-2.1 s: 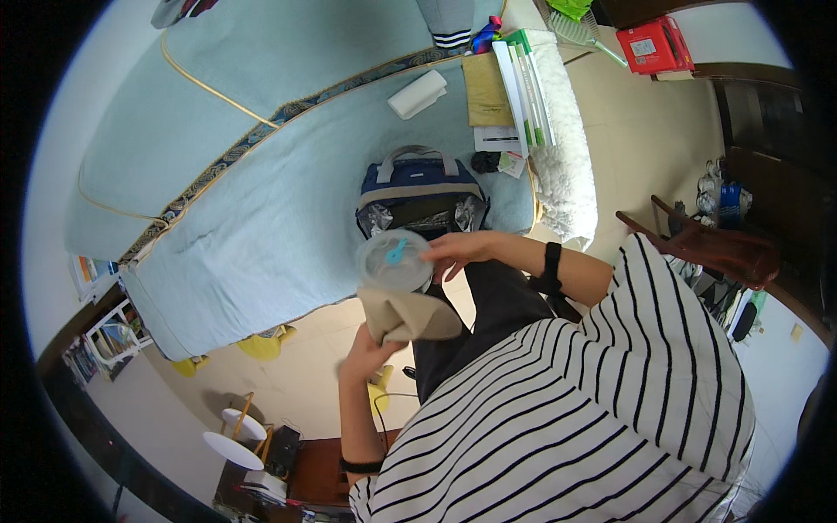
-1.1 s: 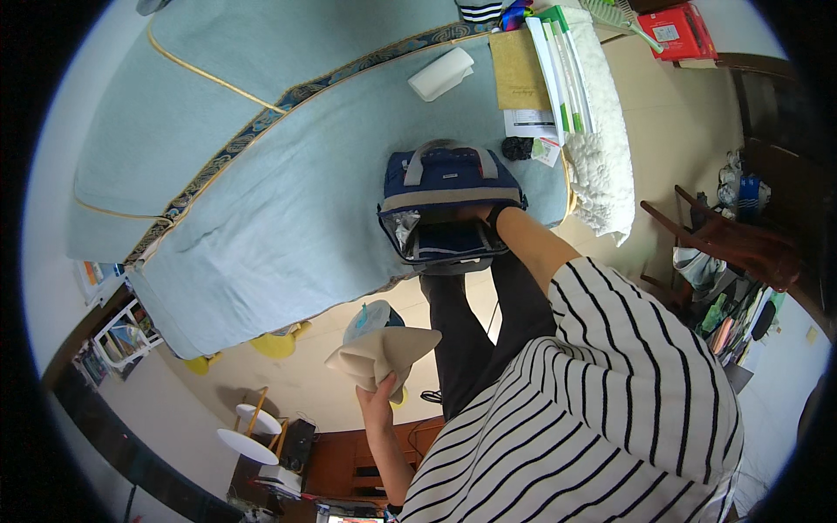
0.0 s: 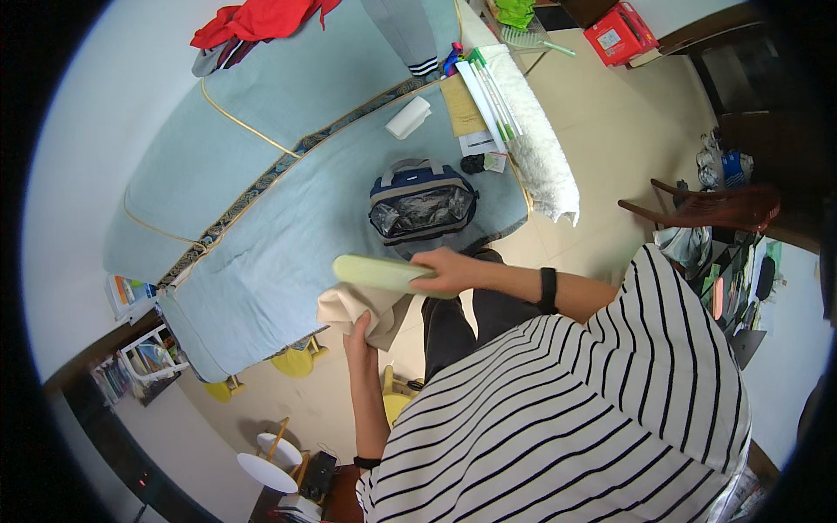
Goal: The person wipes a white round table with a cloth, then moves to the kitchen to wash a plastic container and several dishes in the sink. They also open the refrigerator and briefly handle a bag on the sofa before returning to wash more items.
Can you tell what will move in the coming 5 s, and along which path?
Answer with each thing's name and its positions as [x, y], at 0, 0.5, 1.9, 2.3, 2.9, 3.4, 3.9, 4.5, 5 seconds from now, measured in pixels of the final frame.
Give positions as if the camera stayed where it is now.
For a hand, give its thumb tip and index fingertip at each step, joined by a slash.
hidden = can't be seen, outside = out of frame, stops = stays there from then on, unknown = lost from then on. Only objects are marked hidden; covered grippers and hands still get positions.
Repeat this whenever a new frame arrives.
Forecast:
rolled beige mat: [362, 311] [371, 273] [588, 214] [645, 230] [687, 237] [687, 260] [686, 288] [674, 364] [610, 471]
green cutlery case: [390, 275] [351, 288] [568, 201] [644, 208] [693, 222] [701, 229] [687, 270] [709, 318] [654, 448]
pink cutlery case: [718, 298] [718, 298] [718, 298] [718, 298] [710, 294] [741, 275] [739, 272] [714, 367] [636, 476]
left hand: [365, 316]/[354, 300] [343, 298]/[346, 278] [578, 197]/[570, 189] [656, 214]/[639, 195] [694, 244]/[688, 212] [712, 231]/[697, 220] [693, 262]/[700, 252] [682, 336]/[692, 334] [644, 455]/[634, 448]
right hand: [415, 287]/[414, 272] [368, 303]/[379, 291] [621, 304]/[622, 306] [695, 287]/[702, 288] [704, 285]/[709, 282] [721, 273]/[727, 272] [714, 256]/[721, 256] [714, 339]/[709, 335] [640, 469]/[642, 467]

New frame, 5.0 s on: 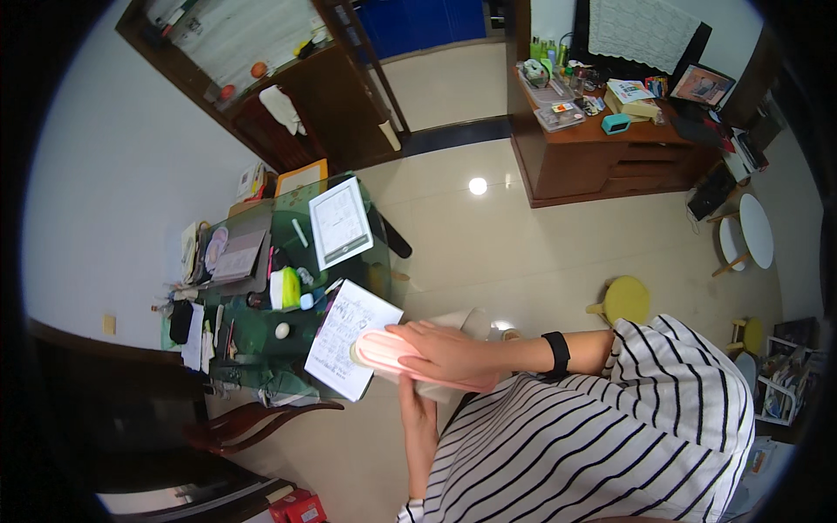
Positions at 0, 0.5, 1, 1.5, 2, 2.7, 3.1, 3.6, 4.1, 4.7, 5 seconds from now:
round blue food container: hidden hidden hidden hidden hidden hidden hidden hidden outside outside [574, 2]
clear round lid with blue tab: hidden hidden hidden hidden hidden hidden hidden hidden outside outside [574, 1]
rolled beige mat: [454, 327] [480, 179] [451, 80] [435, 29] [421, 3] outside outside outside outside outside outside
green cutlery case: [373, 360] [412, 182] [395, 74] [421, 37] [413, 12] outside outside outside outside outside outside
pink cutlery case: [416, 360] [455, 191] [420, 79] [411, 33] [403, 7] outside outside outside outside outside outside
left hand: [397, 377]/[409, 356] [439, 187]/[442, 188] [415, 77]/[421, 86] [407, 27]/[413, 34] [400, 1]/[403, 5] outside outside outside outside outside outside
right hand: [406, 361]/[393, 329] [448, 181]/[441, 159] [422, 66]/[419, 60] outside outside outside outside outside outside outside/[585, 3] outside/[579, 5]

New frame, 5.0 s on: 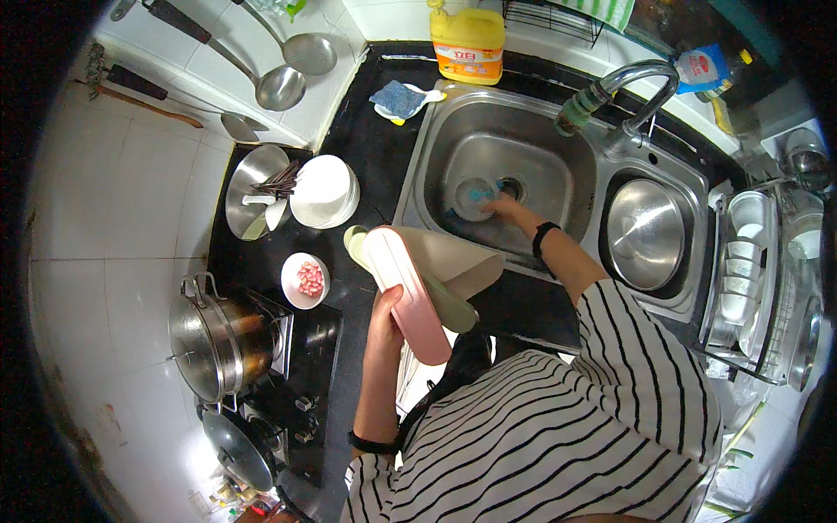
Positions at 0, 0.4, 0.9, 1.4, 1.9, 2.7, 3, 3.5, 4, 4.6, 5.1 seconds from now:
rolled beige mat: [451, 263] [485, 249] [548, 223] [611, 214] [629, 263] [608, 268] [592, 256] [364, 419] [332, 435] stops
green cutlery case: [438, 295] [467, 277] [518, 188] [553, 215] [532, 218] [539, 214] stops
pink cutlery case: [407, 294] [439, 262] [507, 221] [531, 202] [522, 210] [520, 209] [513, 203] stops
small metal spoon: hidden hidden hidden [536, 282] [552, 263] [562, 206] stops
left hand: [392, 288]/[405, 272] [430, 248]/[442, 238] [498, 197]/[507, 198] [533, 183]/[533, 188] [523, 193]/[524, 200] [534, 196]/[523, 196] [564, 241]/[560, 234] [336, 429]/[337, 422] [323, 443]/[303, 447] [309, 409]/[280, 413] [437, 247]/[425, 225]
right hand: [479, 211]/[490, 195] [480, 245]/[471, 230] [540, 236]/[553, 211] [610, 228]/[620, 213] [636, 276]/[643, 264] [641, 282]/[624, 273] [625, 279]/[605, 265] [434, 361]/[428, 359] [561, 312]/[564, 301] [641, 112]/[648, 122] [654, 120]/[655, 132]

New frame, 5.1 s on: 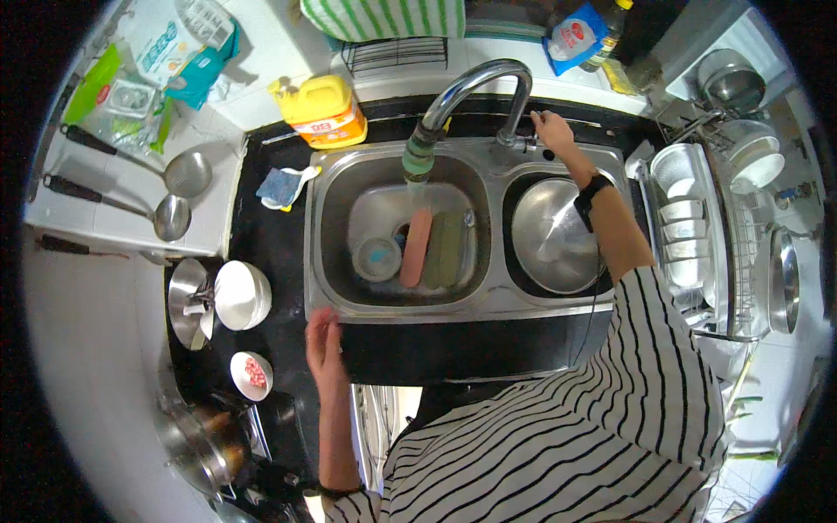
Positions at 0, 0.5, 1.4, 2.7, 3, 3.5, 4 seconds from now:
round blue food container: [377, 259] [377, 259] [382, 253] [389, 216] [387, 232] [377, 227] [375, 227]
clear round lid with blue tab: [377, 259] [377, 259] [381, 253] [353, 243] [370, 225] stops
left hand: [334, 327]/[322, 308] [422, 169]/[429, 165] [402, 260]/[365, 233] [344, 248]/[342, 240] [360, 231]/[355, 225] [375, 233]/[347, 234] [266, 308]/[259, 302]
right hand: [534, 111]/[541, 123] [418, 171]/[410, 177] [409, 258]/[408, 247] [406, 231]/[413, 239] [404, 241]/[410, 241] [404, 202]/[403, 219] [413, 214]/[414, 223]

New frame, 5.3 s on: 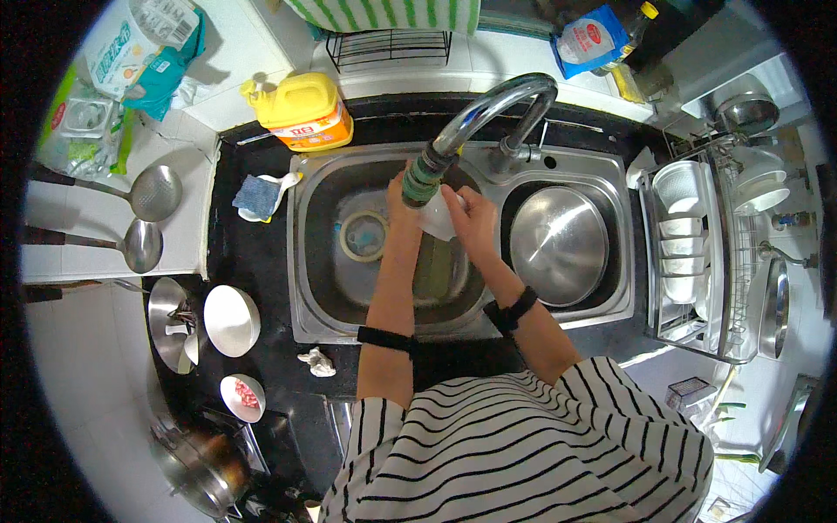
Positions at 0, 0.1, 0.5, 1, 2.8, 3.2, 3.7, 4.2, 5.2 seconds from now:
round blue food container: [365, 237] [365, 237] [365, 237] [365, 237] [365, 237] [365, 237] [370, 237] [366, 282] [354, 282]
clear round lid with blue tab: [365, 237] [365, 237] [365, 237] [365, 237] [365, 237] [365, 237] [370, 237] [366, 282] [355, 282]
white ceramic bowl: [438, 213] [441, 215] [417, 229] [420, 244] [394, 241] [432, 230] [440, 247] [410, 232] [401, 229]
left hand: [429, 176]/[422, 165] [433, 179]/[422, 168] [367, 222]/[392, 211] [437, 282]/[438, 262] [387, 215]/[382, 210] [404, 209]/[391, 205] [393, 251]/[368, 210] [384, 289]/[368, 247] [356, 208]/[376, 207]
right hand: [446, 187]/[461, 208] [445, 191]/[458, 211] [463, 200]/[446, 208] [446, 228]/[436, 231] [388, 200]/[392, 211] [469, 197]/[463, 221] [458, 219]/[468, 243] [431, 205]/[438, 227] [431, 198]/[425, 198]

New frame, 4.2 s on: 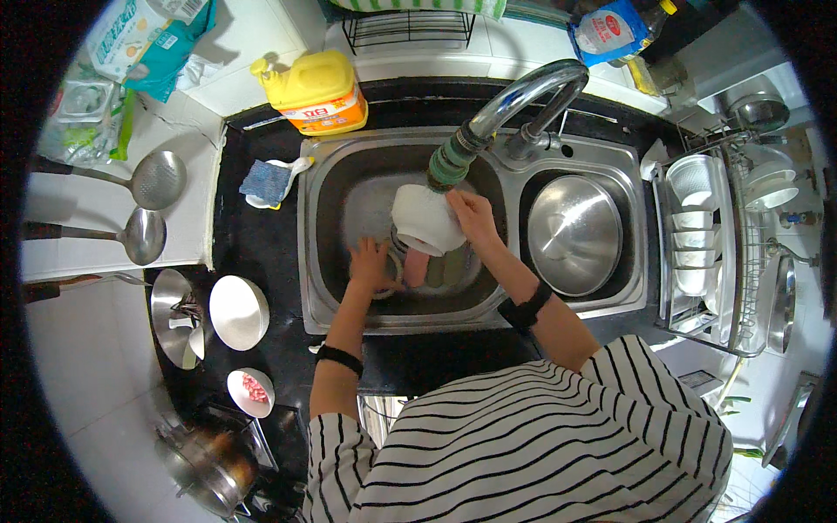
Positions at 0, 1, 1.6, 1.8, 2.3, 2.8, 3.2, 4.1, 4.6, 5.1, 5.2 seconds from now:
clear round lid with blue tab: [379, 271] [374, 270] [374, 270] [374, 270] [374, 270] [374, 270] [381, 271] [381, 270] [416, 279] [415, 287] [416, 286]
white ceramic bowl: [428, 218] [417, 216] [441, 216] [423, 221] [371, 206] [379, 208] stops
left hand: [397, 277]/[381, 235] [371, 194]/[391, 193] [437, 181]/[414, 167] [402, 189]/[396, 193] [395, 229]/[390, 220] [389, 248]/[364, 225] [397, 288]/[369, 241] [400, 281]/[373, 247] [405, 270]/[403, 252] stops
right hand: [449, 192]/[456, 214] [450, 184]/[443, 185] [470, 179]/[461, 190] [459, 193]/[445, 197] [510, 185]/[506, 176] [561, 131]/[565, 116] [514, 195]/[508, 183] [394, 265]/[404, 259] [400, 242]/[402, 222] [401, 241]/[402, 231] [402, 243]/[406, 225]

